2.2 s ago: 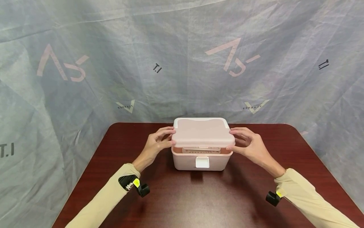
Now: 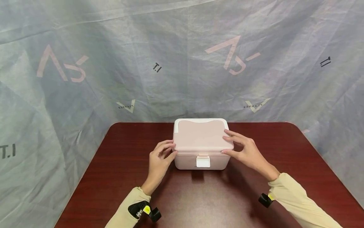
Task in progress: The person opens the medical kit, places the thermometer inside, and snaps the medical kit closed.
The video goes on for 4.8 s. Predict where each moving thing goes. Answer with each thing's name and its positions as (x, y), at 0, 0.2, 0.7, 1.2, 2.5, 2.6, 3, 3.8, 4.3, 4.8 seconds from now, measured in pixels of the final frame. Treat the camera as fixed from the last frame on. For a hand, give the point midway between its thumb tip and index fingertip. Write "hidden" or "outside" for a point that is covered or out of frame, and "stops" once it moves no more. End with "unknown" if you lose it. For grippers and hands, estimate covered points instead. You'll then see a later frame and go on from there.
left hand: (177, 149) (177, 151) (183, 158) (193, 162) (198, 157) (198, 156) (199, 155) (200, 158) stops

